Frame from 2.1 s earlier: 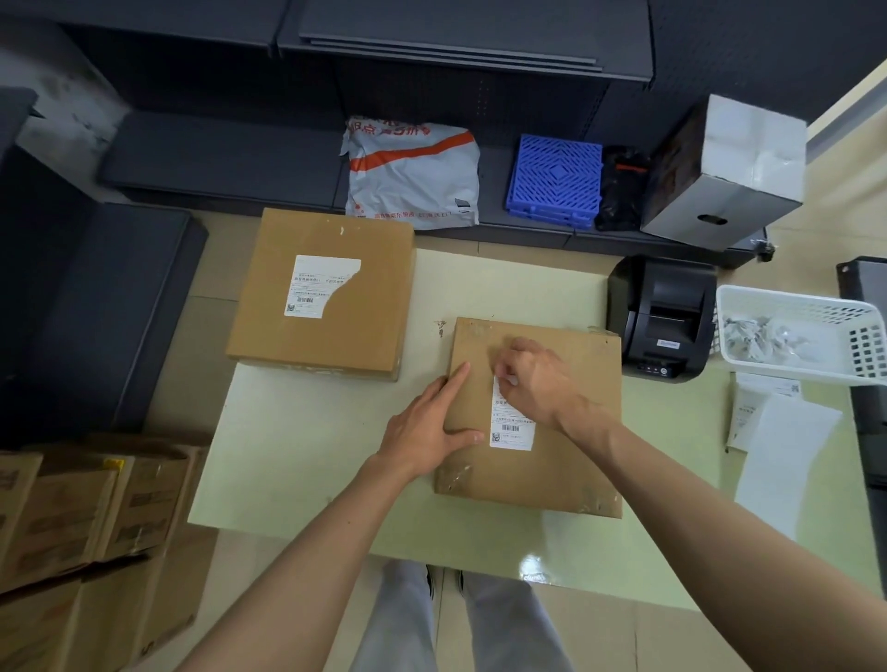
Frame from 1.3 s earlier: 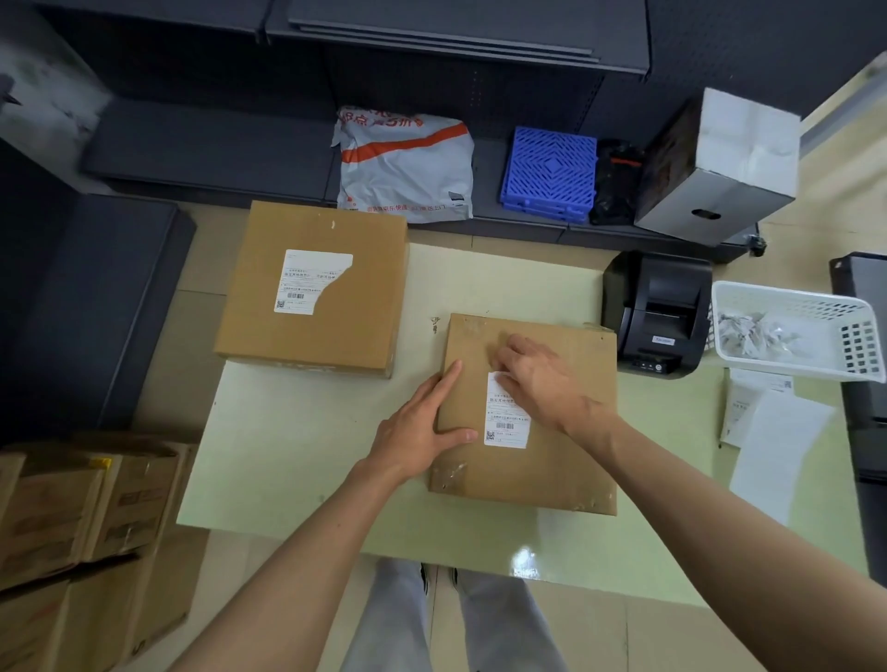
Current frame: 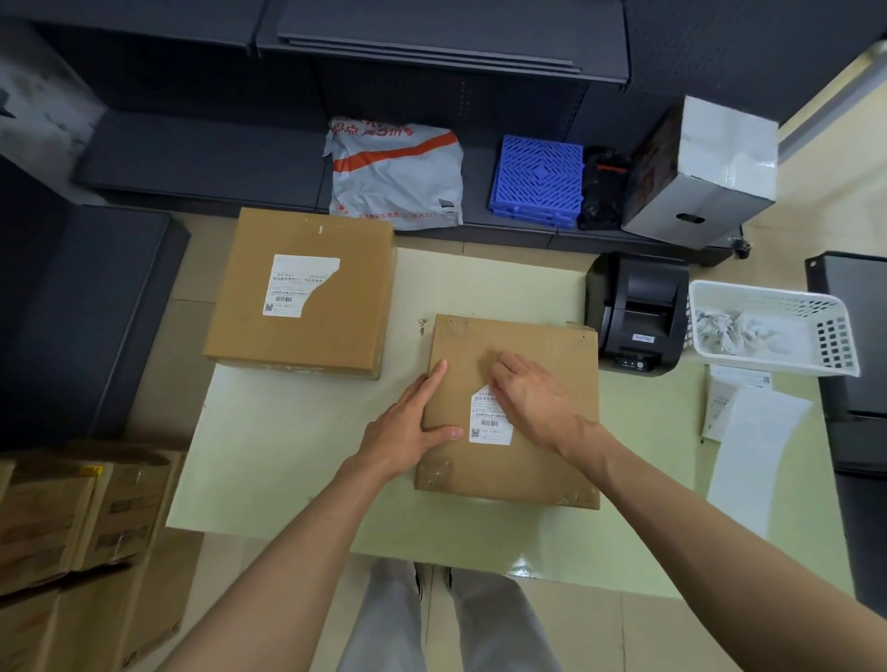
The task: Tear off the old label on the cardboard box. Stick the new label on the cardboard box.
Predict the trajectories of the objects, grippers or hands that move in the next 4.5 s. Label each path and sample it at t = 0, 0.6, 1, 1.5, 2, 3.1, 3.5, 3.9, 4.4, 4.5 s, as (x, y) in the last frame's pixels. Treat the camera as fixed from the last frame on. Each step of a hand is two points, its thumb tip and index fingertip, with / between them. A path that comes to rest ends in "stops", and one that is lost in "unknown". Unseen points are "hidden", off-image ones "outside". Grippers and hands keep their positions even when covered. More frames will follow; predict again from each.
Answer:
old white shipping label: (492, 414) (493, 417) (494, 418) (512, 440) (572, 420) (688, 301) (702, 330) (691, 317) (744, 333) (774, 339)
left hand: (465, 429)/(446, 357) (464, 429)/(445, 357) (463, 429)/(444, 358) (465, 429)/(446, 358) (462, 426)/(445, 361) (666, 300)/(668, 308) (693, 320)/(674, 350) (709, 313)/(682, 258) (765, 328)/(766, 310) (794, 327)/(804, 311)
right hand: (502, 397)/(497, 385) (509, 403)/(505, 404) (516, 409)/(513, 418) (540, 454)/(541, 463) (605, 421)/(597, 425) (709, 298)/(707, 308) (720, 325)/(696, 338) (709, 317)/(708, 322) (765, 326)/(740, 335) (796, 327)/(798, 343)

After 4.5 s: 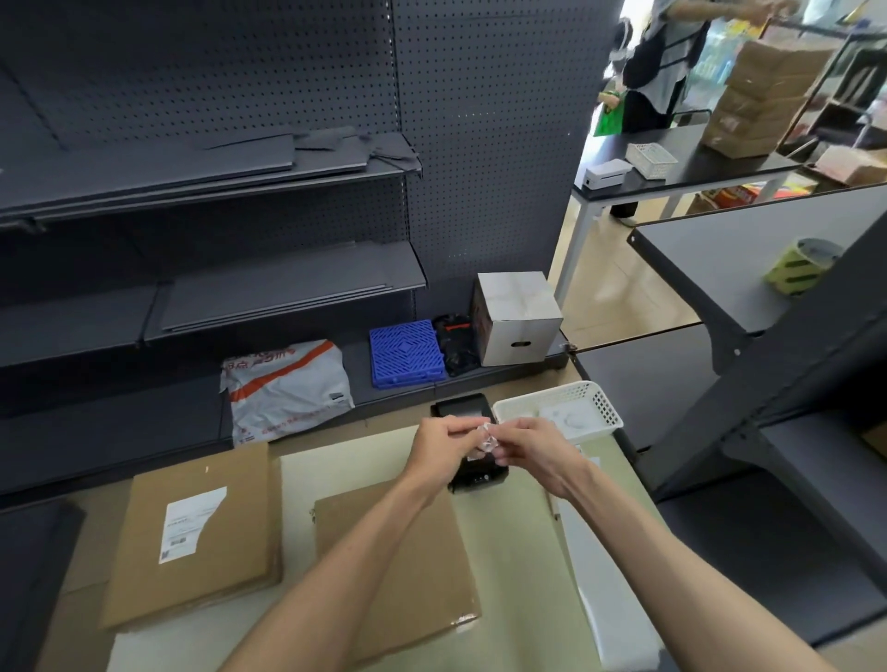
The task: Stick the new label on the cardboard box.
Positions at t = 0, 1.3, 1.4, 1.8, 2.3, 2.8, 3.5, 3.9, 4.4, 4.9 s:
old white shipping label: (486, 439) (566, 414) stops
long white label backing strip: (601, 579) (601, 579) (601, 579) (601, 535) (603, 547) (610, 567) (624, 592) (623, 590) (623, 588) (623, 581)
left hand: (485, 431)/(489, 420) (535, 448)/(540, 454) (537, 461)/(545, 466) (557, 459)/(552, 473) (566, 485)/(545, 484) (586, 521)/(581, 522) (602, 555)/(603, 562) (601, 560)/(604, 560) (600, 555)/(604, 557) (583, 542)/(588, 549)
right hand: (486, 431)/(489, 439) (569, 417)/(563, 406) (568, 414)/(566, 403) (589, 440)/(593, 449) (599, 471)/(610, 477) (625, 531)/(634, 535) (596, 544)/(597, 540) (594, 545)/(599, 549) (596, 540)/(600, 550) (603, 527)/(607, 533)

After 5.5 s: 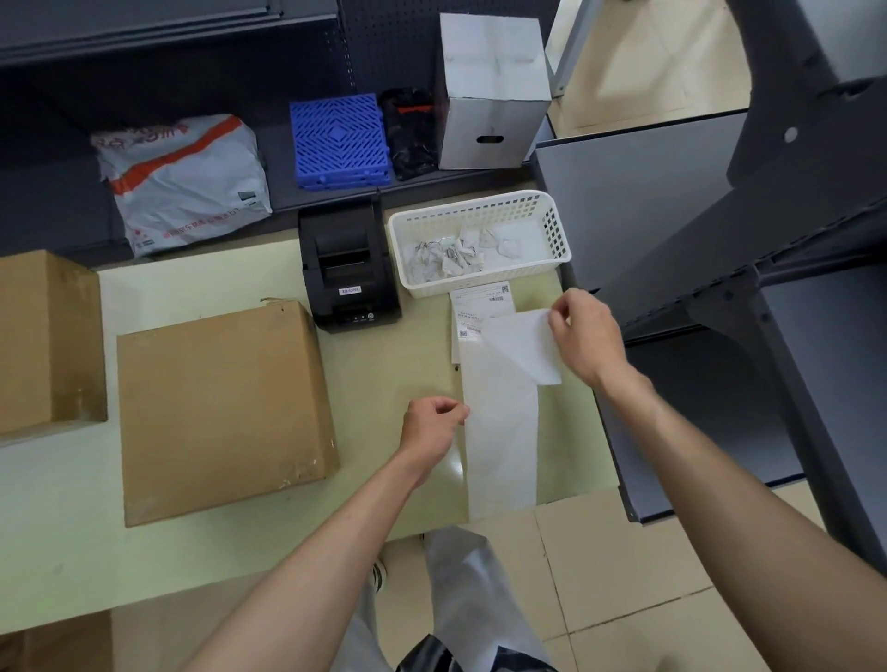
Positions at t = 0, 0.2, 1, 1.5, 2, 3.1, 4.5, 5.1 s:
new white shipping label: (524, 344) (539, 323) (419, 277) (204, 302) (132, 341) (189, 368) (239, 405) (239, 405)
long white label backing strip: (500, 423) (498, 420) (476, 425) stops
left hand: (462, 408)/(467, 418) (459, 410)/(464, 421) (371, 278)/(381, 317) (165, 289)/(179, 318) (82, 347)/(90, 366) (105, 378)/(92, 390) (176, 409)/(162, 418) (166, 424)/(189, 370)
right hand: (557, 310)/(557, 319) (577, 283)/(574, 293) (432, 270)/(444, 280) (197, 318)/(195, 315) (126, 373)/(77, 369) (196, 369)/(206, 390) (246, 392)/(255, 398) (253, 423)/(240, 379)

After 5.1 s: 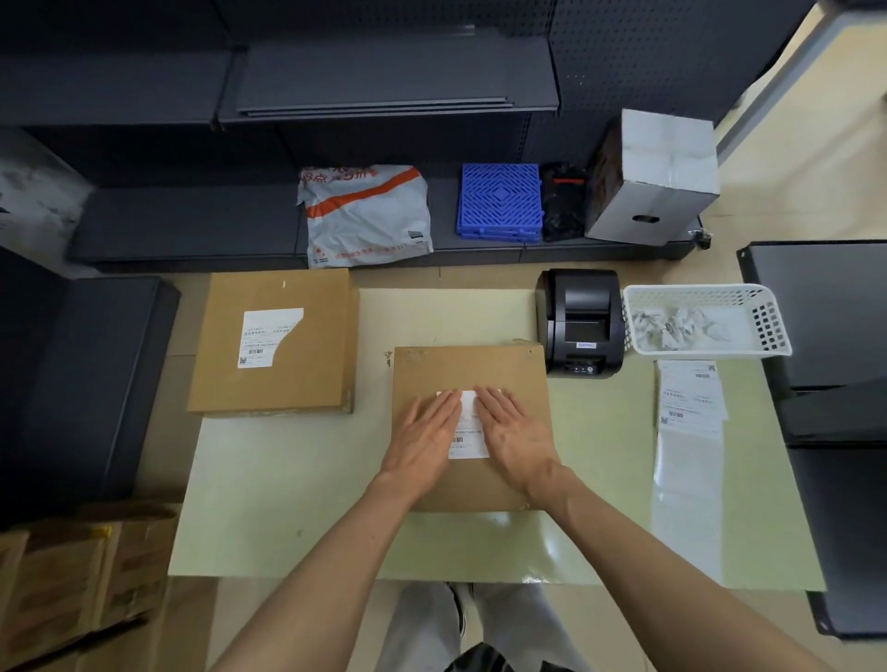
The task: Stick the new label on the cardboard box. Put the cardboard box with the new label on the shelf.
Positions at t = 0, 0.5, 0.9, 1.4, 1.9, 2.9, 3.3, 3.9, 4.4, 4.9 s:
taped brown cardboard box: (471, 427) (471, 427) (471, 427) (471, 427) (471, 427) (471, 427) (471, 427) (472, 431) (448, 379) (223, 152)
new white shipping label: (468, 424) (468, 424) (468, 424) (468, 424) (468, 424) (468, 424) (468, 424) (469, 429) (444, 373) (211, 128)
left hand: (436, 429)/(458, 388) (430, 436)/(443, 391) (430, 452)/(453, 408) (408, 493)/(439, 445) (415, 472)/(438, 425) (423, 490)/(439, 447) (431, 482)/(430, 439) (421, 440)/(396, 416) (383, 396)/(363, 373) (52, 201)/(0, 149)
right hand: (499, 444)/(488, 403) (510, 436)/(496, 389) (508, 455)/(491, 408) (531, 506)/(516, 468) (525, 483)/(508, 431) (530, 499)/(513, 460) (520, 484)/(525, 448) (521, 444)/(535, 425) (506, 389)/(517, 369) (324, 114)/(366, 54)

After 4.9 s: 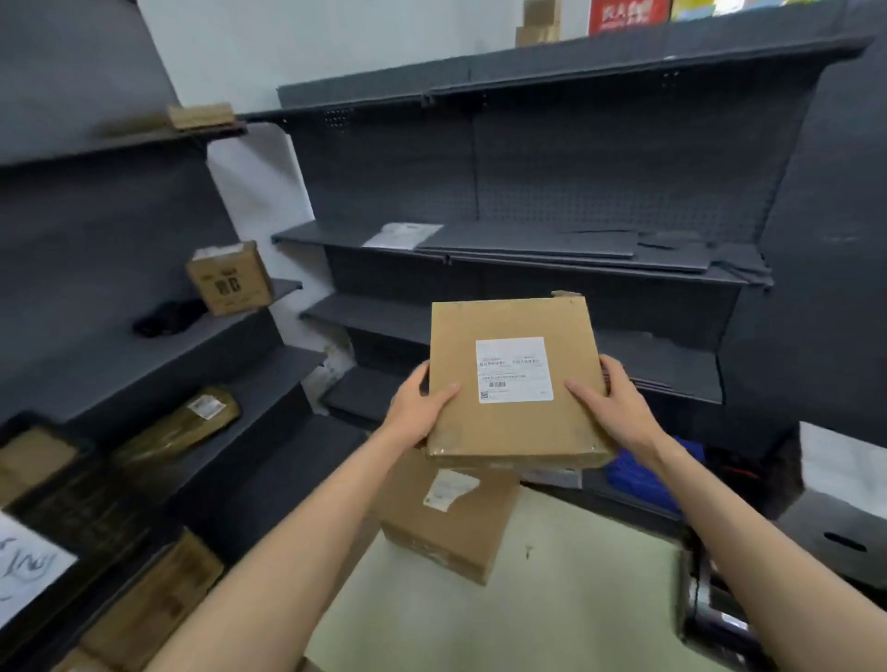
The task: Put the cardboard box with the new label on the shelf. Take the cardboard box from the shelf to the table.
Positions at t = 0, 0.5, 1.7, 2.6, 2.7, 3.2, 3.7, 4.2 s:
taped brown cardboard box: (516, 380) (282, 391) outside outside outside outside outside hidden
new white shipping label: (514, 370) (278, 378) outside outside outside outside outside hidden
left hand: (456, 381)/(444, 360) (214, 407)/(181, 398) outside outside outside outside (121, 349)/(124, 338) (326, 371)/(335, 354)
right hand: (566, 377)/(587, 358) (333, 365)/(351, 343) outside/(24, 367) outside/(24, 393) outside/(21, 393) outside (159, 343)/(184, 335) (359, 375)/(387, 373)

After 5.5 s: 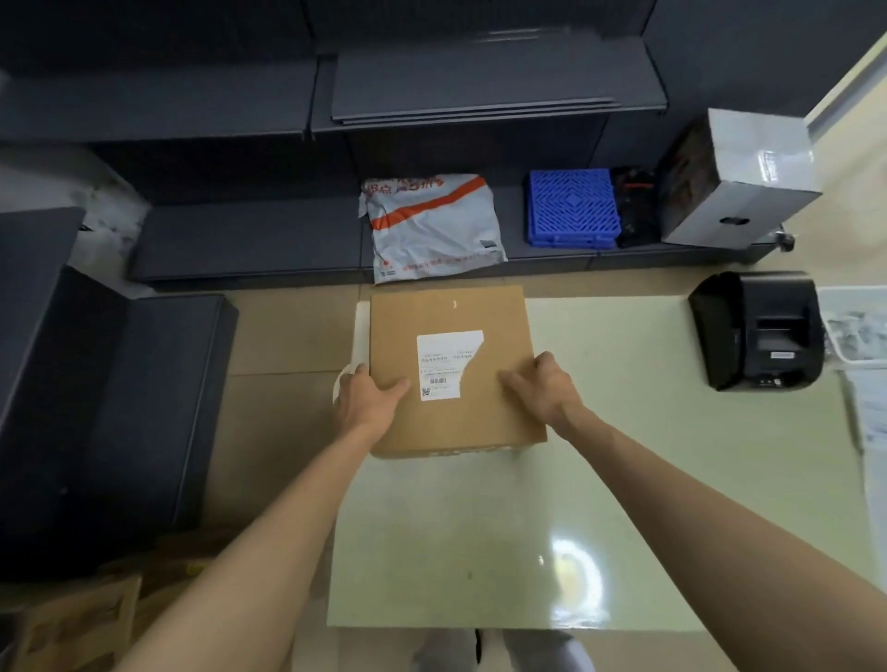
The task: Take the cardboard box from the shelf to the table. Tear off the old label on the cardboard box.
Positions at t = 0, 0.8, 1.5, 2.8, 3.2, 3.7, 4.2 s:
brown cardboard box with torn label: (455, 370) (665, 469) (682, 474) stops
left hand: (413, 376)/(380, 381) (632, 493)/(566, 447) (623, 491)/(593, 437) stops
right hand: (502, 370)/(531, 370) (736, 482)/(764, 475) (650, 446)/(632, 421) (654, 440)/(632, 428) (644, 434)/(630, 430) (647, 442)/(634, 433) (643, 440)/(629, 427)

